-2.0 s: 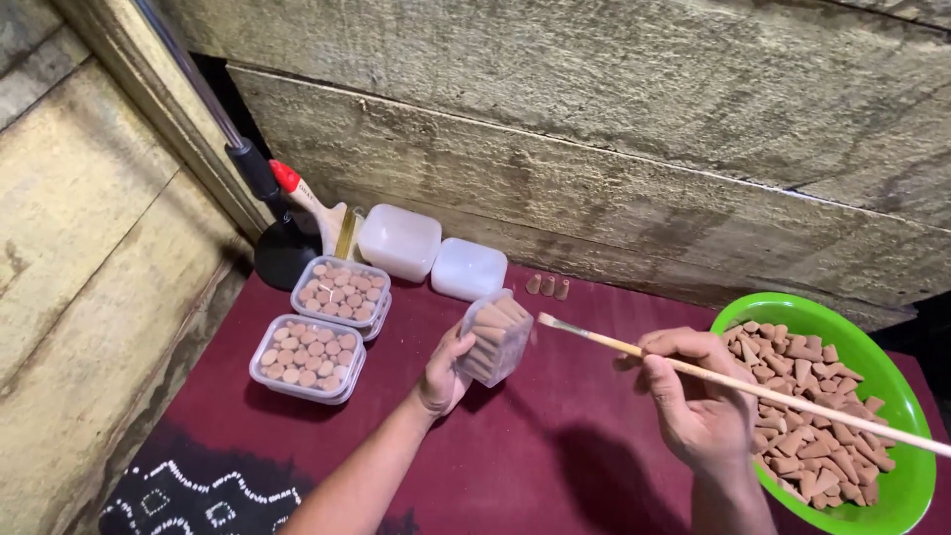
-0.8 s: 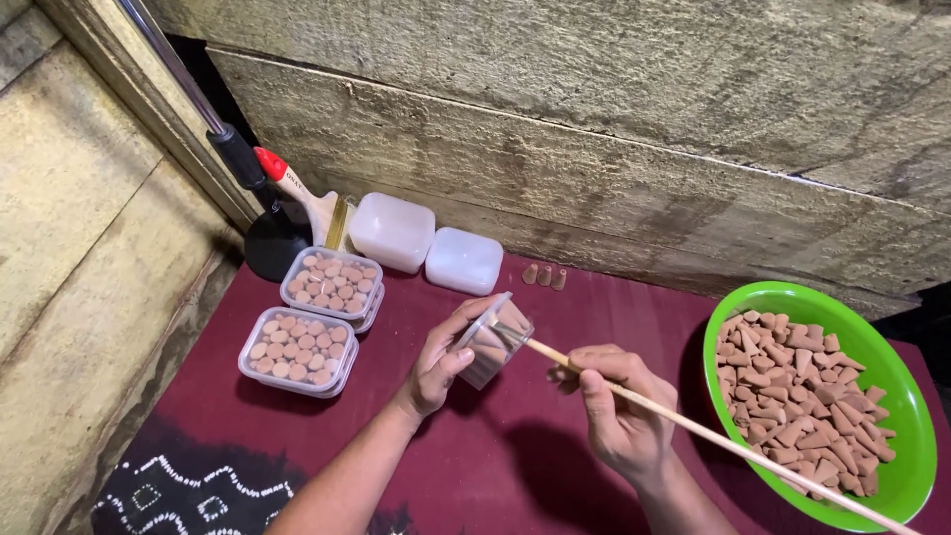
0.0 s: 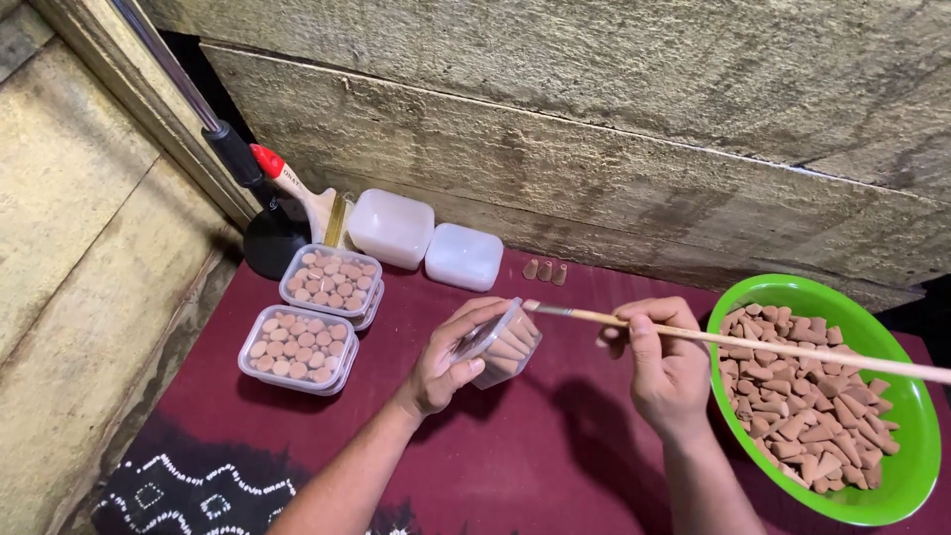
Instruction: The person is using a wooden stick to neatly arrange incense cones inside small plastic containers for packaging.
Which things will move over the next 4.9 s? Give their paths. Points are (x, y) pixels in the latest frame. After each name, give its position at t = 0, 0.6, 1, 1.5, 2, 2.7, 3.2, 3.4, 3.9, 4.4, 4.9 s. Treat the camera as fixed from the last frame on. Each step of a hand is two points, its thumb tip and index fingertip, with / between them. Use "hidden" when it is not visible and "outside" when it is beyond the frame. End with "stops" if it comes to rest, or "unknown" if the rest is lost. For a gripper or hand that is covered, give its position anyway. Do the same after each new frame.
long thin wooden paintbrush: (716, 339) (697, 346) (710, 326) (707, 331) (699, 333) (707, 323) (714, 319) (700, 333) (695, 335) (693, 344) (702, 346)
left hand: (478, 368)/(509, 305) (487, 377)/(520, 316) (485, 375)/(520, 314) (488, 375)/(521, 318) (493, 382)/(528, 324) (484, 374)/(525, 321) (481, 374)/(520, 319) (483, 376)/(522, 323) (482, 372)/(519, 321) (477, 372)/(516, 317) (480, 367)/(516, 311)
right hand: (639, 318)/(621, 320) (586, 355)/(573, 354) (613, 327)/(595, 329) (594, 352)/(575, 355) (586, 356)/(569, 359) (610, 319)/(595, 322) (624, 324)/(608, 330) (590, 355)/(574, 363) (588, 356)/(575, 359) (586, 358)/(572, 367) (596, 341)/(582, 349)

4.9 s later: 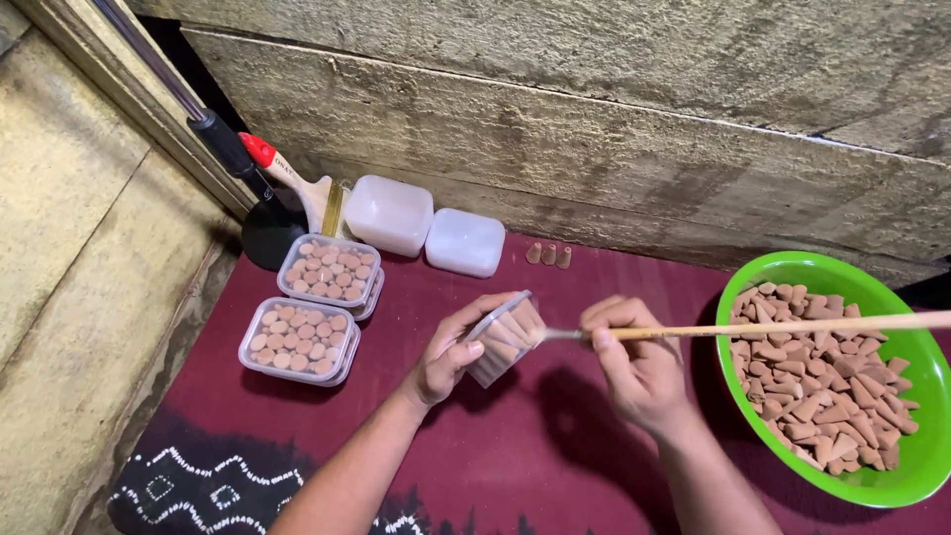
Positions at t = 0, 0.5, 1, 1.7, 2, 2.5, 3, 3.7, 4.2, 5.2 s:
small clear plastic container of incense cones: (504, 339) (503, 337) (510, 338) (524, 326) (527, 329) (523, 321) (520, 317) (517, 314) (515, 311) (507, 306)
long thin wooden paintbrush: (710, 330) (714, 332) (699, 355) (701, 355) (691, 346) (720, 358) (725, 338) (718, 347) (716, 347) (713, 337)
left hand: (481, 355)/(517, 296) (482, 325)/(506, 271) (516, 383)/(528, 288) (513, 374)/(527, 297) (511, 375)/(523, 309) (514, 367)/(517, 303) (511, 362)/(512, 300) (508, 359)/(509, 297) (513, 356)/(509, 296) (510, 349)/(498, 288)
right hand: (599, 327)/(585, 334) (603, 305)/(595, 307) (577, 324)/(563, 321) (587, 341)/(572, 334) (577, 349)/(562, 340) (602, 325)/(589, 324) (610, 301)/(601, 300) (603, 313)/(590, 312) (605, 310)/(592, 309) (611, 302)/(600, 298)

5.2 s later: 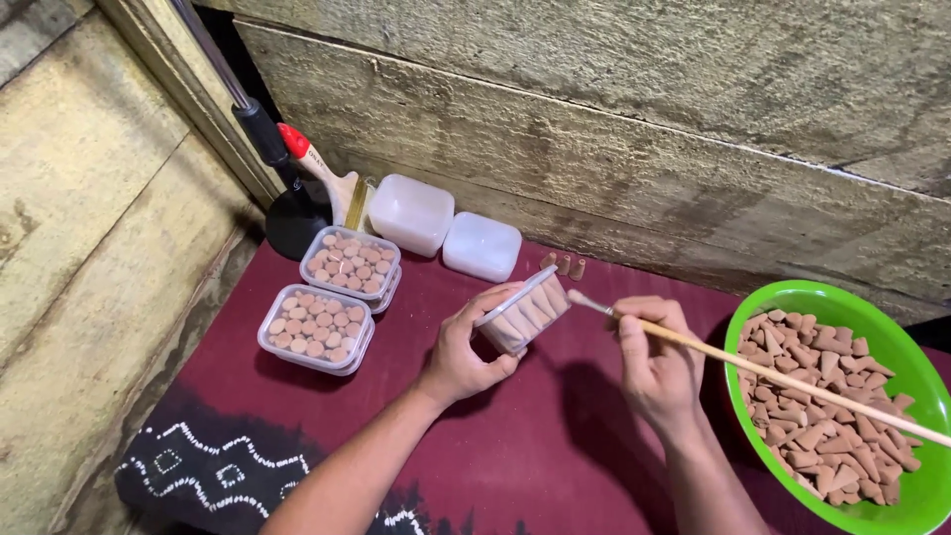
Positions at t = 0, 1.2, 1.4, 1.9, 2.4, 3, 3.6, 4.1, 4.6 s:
small clear plastic container of incense cones: (523, 311) (523, 310) (522, 309) (536, 336) (512, 316) (534, 343) stops
long thin wooden paintbrush: (725, 357) (719, 371) (732, 358) (647, 403) (706, 366) (706, 338) (732, 330) (735, 335) (738, 351)
left hand: (522, 353)/(515, 292) (526, 353)/(511, 292) (520, 354)/(506, 296) (553, 394)/(527, 279) (521, 376)/(512, 269) (542, 407)/(547, 299) (535, 399)/(544, 300) stops
right hand: (626, 315)/(615, 310) (599, 341)/(586, 342) (630, 305)/(620, 306) (592, 313)/(565, 302) (616, 309)/(592, 291) (605, 352)/(595, 352) (652, 325)/(634, 326) stops

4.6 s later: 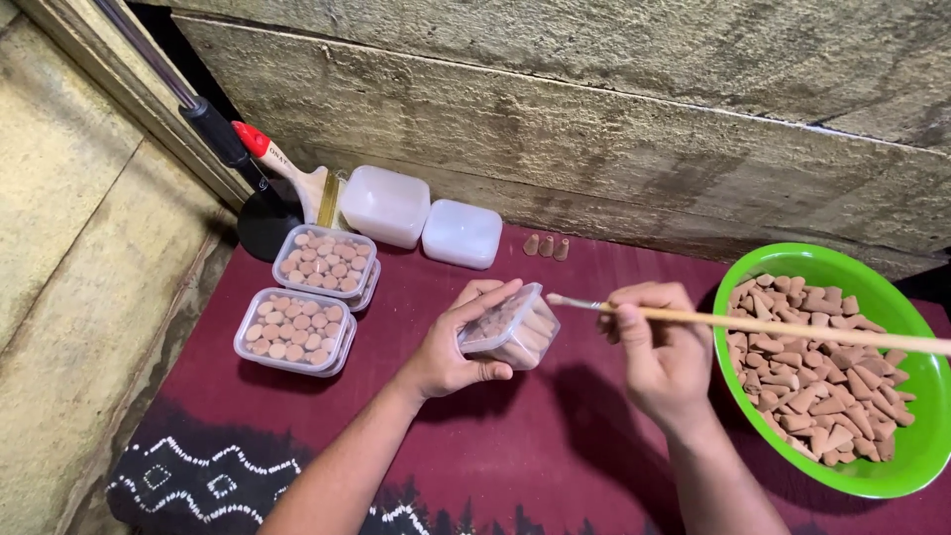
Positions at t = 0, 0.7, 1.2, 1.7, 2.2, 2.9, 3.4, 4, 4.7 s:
small clear plastic container of incense cones: (510, 325) (506, 318) (501, 311) (500, 308) (506, 310) (494, 332) (513, 347) (507, 335) (500, 330)
long thin wooden paintbrush: (719, 321) (722, 307) (702, 323) (706, 355) (713, 336) (698, 332) (677, 321) (673, 344) (677, 330)
left hand: (515, 388)/(519, 284) (510, 379)/(511, 278) (509, 368)/(506, 271) (506, 358)/(505, 268) (479, 311)/(516, 281) (474, 298)/(529, 320) (511, 319)/(531, 303) (498, 306)/(516, 311) (492, 300)/(512, 312)
right hand: (626, 302)/(614, 307) (628, 295)/(613, 306) (612, 330)/(595, 336) (606, 322)/(597, 329) (610, 308)/(598, 317) (599, 325)/(584, 327) (553, 356)/(545, 354) (538, 369)/(534, 374) (551, 352)/(544, 352)

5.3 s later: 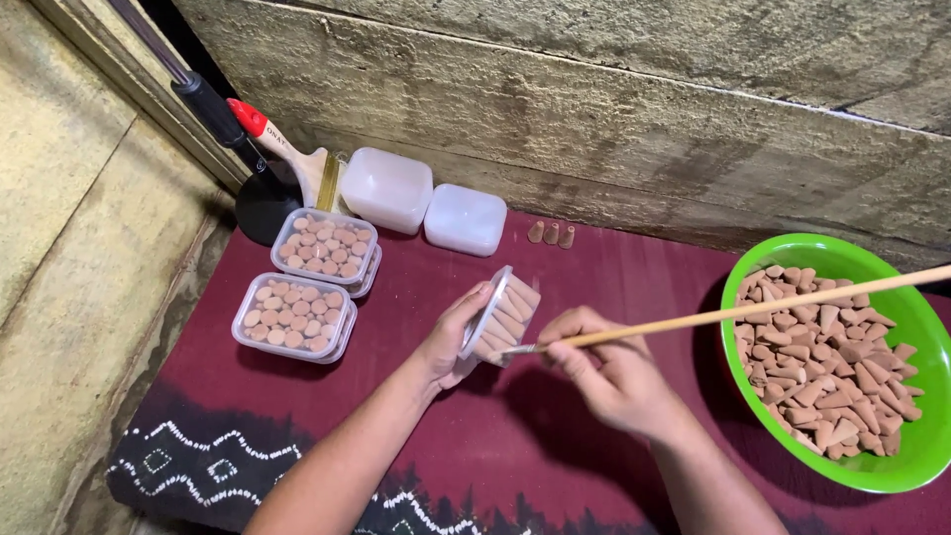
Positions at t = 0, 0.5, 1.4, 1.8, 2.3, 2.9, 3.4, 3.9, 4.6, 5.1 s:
small clear plastic container of incense cones: (501, 317) (496, 313) (484, 302) (500, 315) (509, 326) (521, 353) (534, 356) (533, 335) (537, 341) (537, 343)
long thin wooden paintbrush: (684, 321) (692, 325) (692, 369) (614, 377) (667, 399) (711, 414) (719, 423) (700, 427) (715, 451) (694, 436)
left hand: (489, 288)/(506, 294) (482, 285)/(504, 305) (463, 269)/(515, 286) (469, 292)/(521, 279) (480, 290)/(515, 270) (504, 303)/(554, 304) (517, 315)/(554, 306) (512, 308)/(547, 308) (514, 316)/(547, 307) (521, 311)/(549, 298)
right hand: (547, 349)/(537, 354) (567, 335)/(556, 346) (573, 324)/(565, 318) (549, 330)/(527, 312) (602, 350)/(590, 338) (587, 402)/(572, 392) (608, 396)/(594, 386) (602, 391)/(591, 380) (597, 394)/(590, 384) (621, 369)/(615, 359)

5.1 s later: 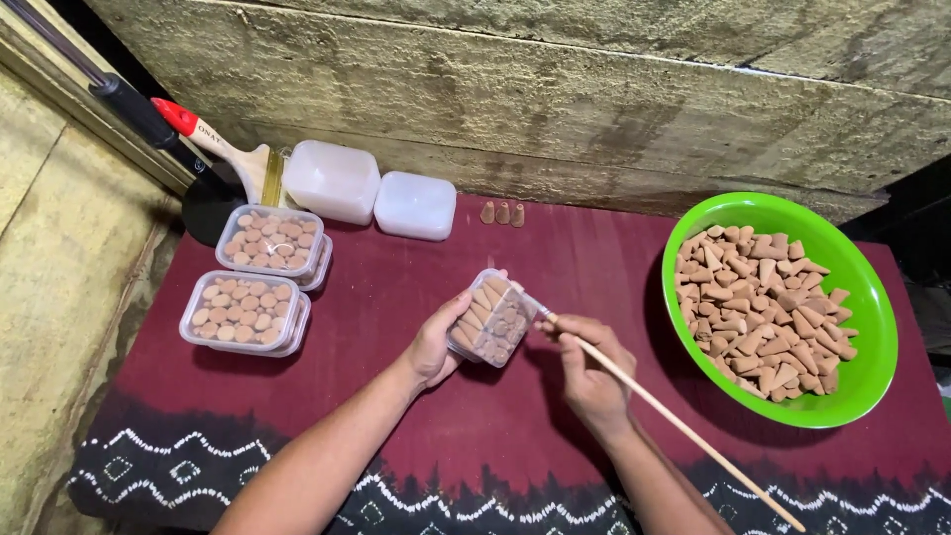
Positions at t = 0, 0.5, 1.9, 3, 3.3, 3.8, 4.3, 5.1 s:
small clear plastic container of incense cones: (492, 318) (493, 318) (484, 308) (468, 298) (468, 298) (465, 296) (469, 299) (479, 308)
long thin wooden paintbrush: (636, 388) (646, 390) (667, 381) (618, 408) (627, 421) (651, 369) (653, 377) (615, 416)
left hand: (472, 288)/(502, 274) (472, 295)/(498, 269) (459, 295)/(485, 261) (434, 280)/(468, 249) (432, 282)/(465, 251) (433, 288)/(452, 246) (437, 292)/(458, 249) (450, 295)/(478, 258)
right hand: (566, 333)/(560, 324) (572, 338)/(569, 331) (576, 326)/(574, 324) (555, 375)/(543, 358) (541, 391)/(528, 377) (566, 344)/(556, 337) (569, 337)/(560, 328) (552, 382)/(538, 365)

